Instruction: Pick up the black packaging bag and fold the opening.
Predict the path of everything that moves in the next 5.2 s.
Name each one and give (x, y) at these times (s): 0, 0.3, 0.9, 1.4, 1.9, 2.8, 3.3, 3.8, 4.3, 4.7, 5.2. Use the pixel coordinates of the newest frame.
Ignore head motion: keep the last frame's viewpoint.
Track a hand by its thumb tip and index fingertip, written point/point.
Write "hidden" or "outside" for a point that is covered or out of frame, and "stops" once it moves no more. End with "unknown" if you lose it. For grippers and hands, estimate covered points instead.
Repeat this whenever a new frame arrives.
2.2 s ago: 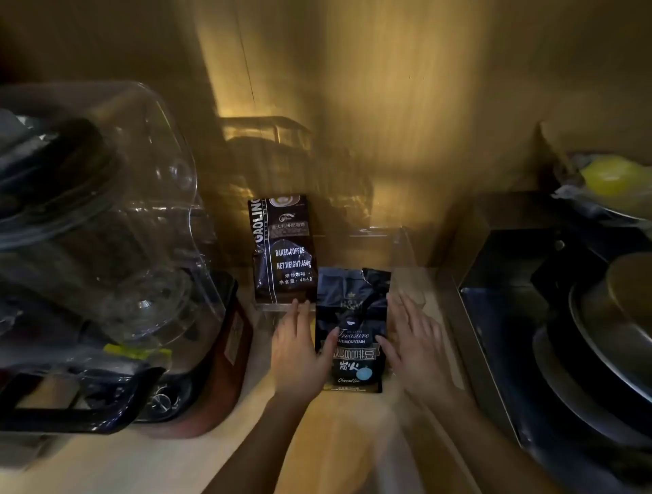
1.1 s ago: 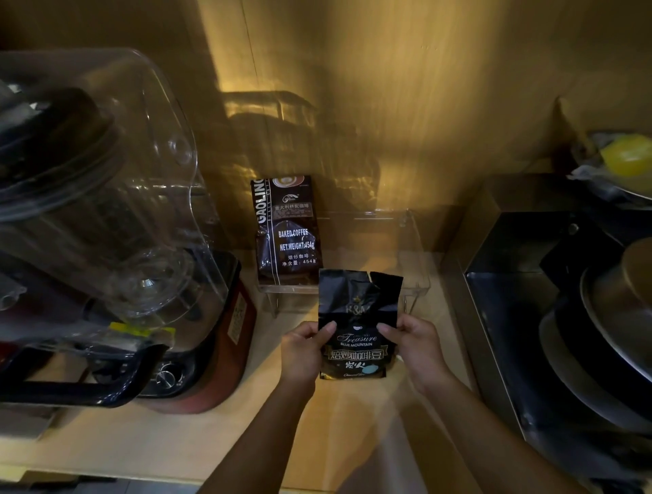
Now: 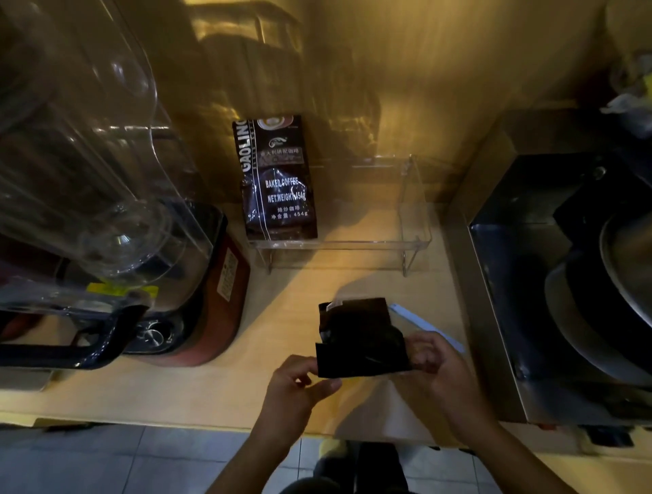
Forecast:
black coffee bag: (360, 338) (356, 353) (358, 351) (360, 340) (360, 327) (345, 324) (340, 319) (341, 325) (346, 325) (349, 321) (356, 312)
left hand: (341, 385)/(338, 373) (329, 400)/(329, 397) (344, 412)/(351, 395) (349, 398)/(354, 368) (353, 369)/(358, 363) (327, 355)/(327, 334) (332, 337)/(335, 334) (328, 324)/(332, 329) (318, 304)/(330, 314) (343, 302)/(346, 297) (327, 301)/(351, 304)
right hand: (400, 374)/(397, 340) (396, 406)/(386, 364) (397, 410)/(387, 398) (403, 386)/(395, 383) (395, 355)/(397, 365) (377, 344)/(371, 326) (354, 333)/(347, 333) (356, 314)/(362, 324) (367, 302)/(366, 311) (359, 292)/(363, 308) (424, 337)/(427, 326)

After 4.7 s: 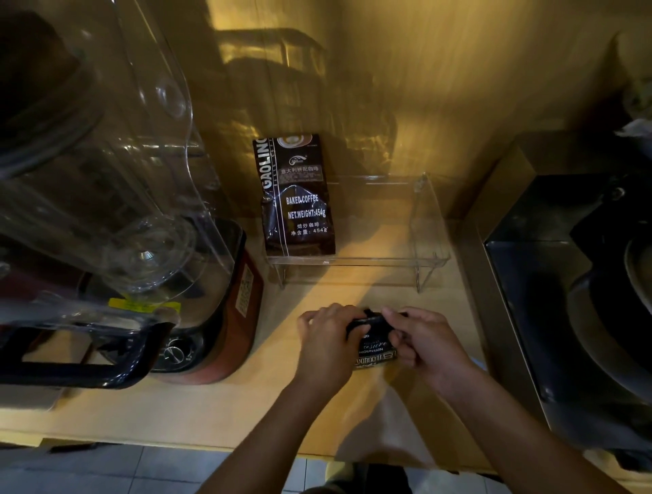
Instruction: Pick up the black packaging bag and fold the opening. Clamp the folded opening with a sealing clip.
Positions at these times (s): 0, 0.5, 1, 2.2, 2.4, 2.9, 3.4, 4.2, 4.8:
black coffee bag: (372, 339) (378, 329) (378, 329) (375, 337) (376, 339) (381, 342) (386, 342) stops
light blue sealing clip: (448, 345) (443, 344) (420, 323) (447, 311) (445, 317) (426, 327) (426, 321) (409, 317) (382, 317)
left hand: (365, 319)/(368, 315) (348, 318)/(372, 322) (383, 306)/(379, 307) (368, 302)/(368, 316) (372, 305)/(371, 317) (380, 309)/(384, 306) (380, 300)/(386, 309) (372, 304)/(382, 310) (374, 308)/(382, 312)
right hand: (381, 310)/(387, 326) (441, 355)/(444, 344) (416, 328)/(415, 328) (442, 329)/(441, 321) (450, 325)/(444, 314) (418, 325)/(412, 309) (407, 322)/(404, 307) (404, 321)/(406, 305) (392, 323)/(390, 304)

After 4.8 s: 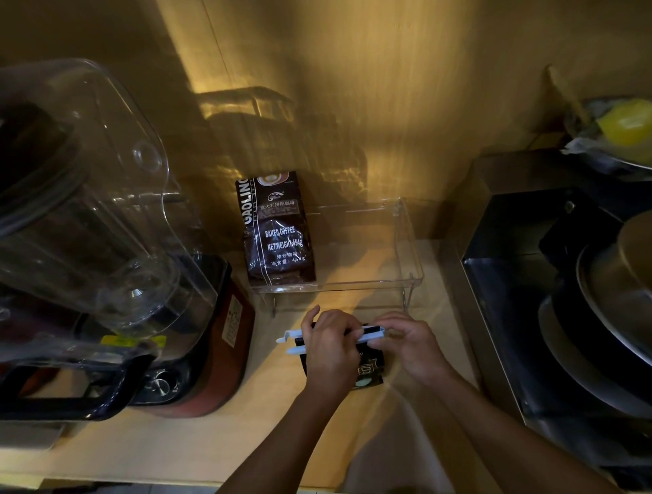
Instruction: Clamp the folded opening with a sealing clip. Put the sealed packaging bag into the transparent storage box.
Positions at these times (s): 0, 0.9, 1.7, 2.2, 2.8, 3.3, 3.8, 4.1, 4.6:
black coffee bag: (365, 361) (347, 364) (348, 363) (341, 362) (342, 360) (347, 348) (350, 319) (353, 227) (356, 230)
light blue sealing clip: (336, 338) (344, 341) (344, 341) (335, 341) (336, 341) (341, 322) (340, 279) (344, 177) (348, 193)
left hand: (350, 330)/(357, 334) (331, 344)/(327, 327) (328, 339)/(328, 328) (321, 342)/(314, 332) (318, 347)/(316, 338) (321, 355)/(316, 350) (308, 309)/(305, 319) (311, 213)/(306, 223) (335, 226)/(322, 224)
right hand: (369, 345)/(368, 326) (370, 341)/(370, 325) (354, 337)/(354, 328) (349, 337)/(351, 327) (356, 347)/(356, 333) (372, 342)/(380, 331) (383, 304)/(395, 314) (390, 206)/(403, 217) (379, 234)/(391, 228)

